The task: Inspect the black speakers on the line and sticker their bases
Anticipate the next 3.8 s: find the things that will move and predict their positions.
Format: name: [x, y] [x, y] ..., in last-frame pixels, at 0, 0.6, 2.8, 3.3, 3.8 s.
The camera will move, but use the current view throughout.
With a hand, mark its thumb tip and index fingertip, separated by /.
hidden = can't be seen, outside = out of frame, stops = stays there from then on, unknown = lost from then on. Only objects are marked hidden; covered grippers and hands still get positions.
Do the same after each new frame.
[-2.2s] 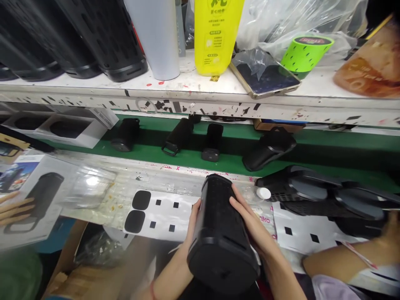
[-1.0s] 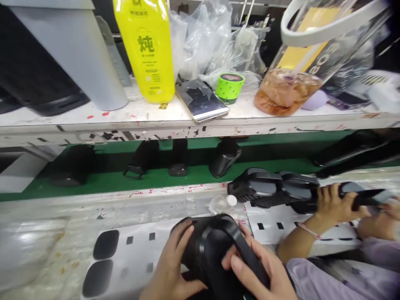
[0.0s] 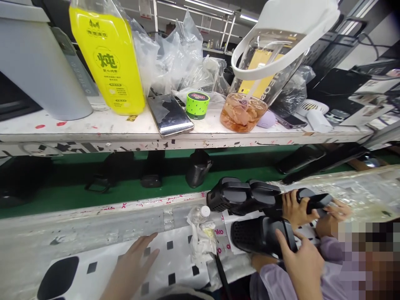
left hand: [154, 248]/[157, 235] [131, 262]/[132, 248] unknown
right hand: [278, 228]/[290, 231] [219, 178]/[226, 184] unknown

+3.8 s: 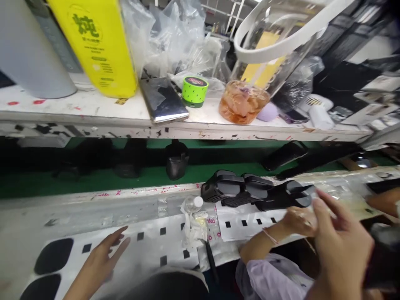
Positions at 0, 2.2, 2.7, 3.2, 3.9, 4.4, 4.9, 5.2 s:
black speaker with handle: [222, 187] [165, 270] [166, 274] [165, 276] [166, 272] [166, 271] [161, 276] [160, 273]

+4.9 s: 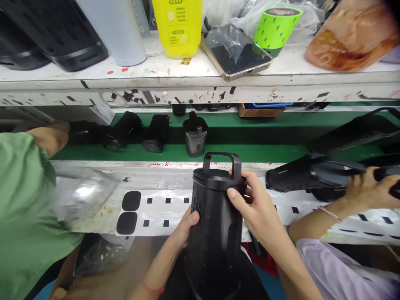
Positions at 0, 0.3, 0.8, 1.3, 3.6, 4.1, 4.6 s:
black speaker with handle: [216, 229] [212, 227] [223, 218] [214, 228] hidden [198, 215] [207, 220]
left hand: [199, 211]/[211, 200] [202, 209]/[207, 197] [221, 234]/[208, 179] [180, 202]/[207, 192] unknown
right hand: [228, 185]/[230, 175] [224, 196]/[239, 172] [227, 222]/[244, 187] [235, 206]/[216, 187] unknown

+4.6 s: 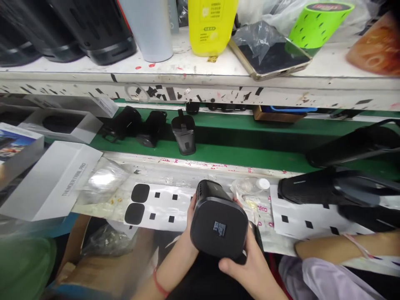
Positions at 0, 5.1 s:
black speaker with handle: [217, 221] [216, 133]
white sheet of black stickers: [168, 208] [184, 207]
left hand: [203, 187]/[226, 199] [203, 213]/[207, 203]

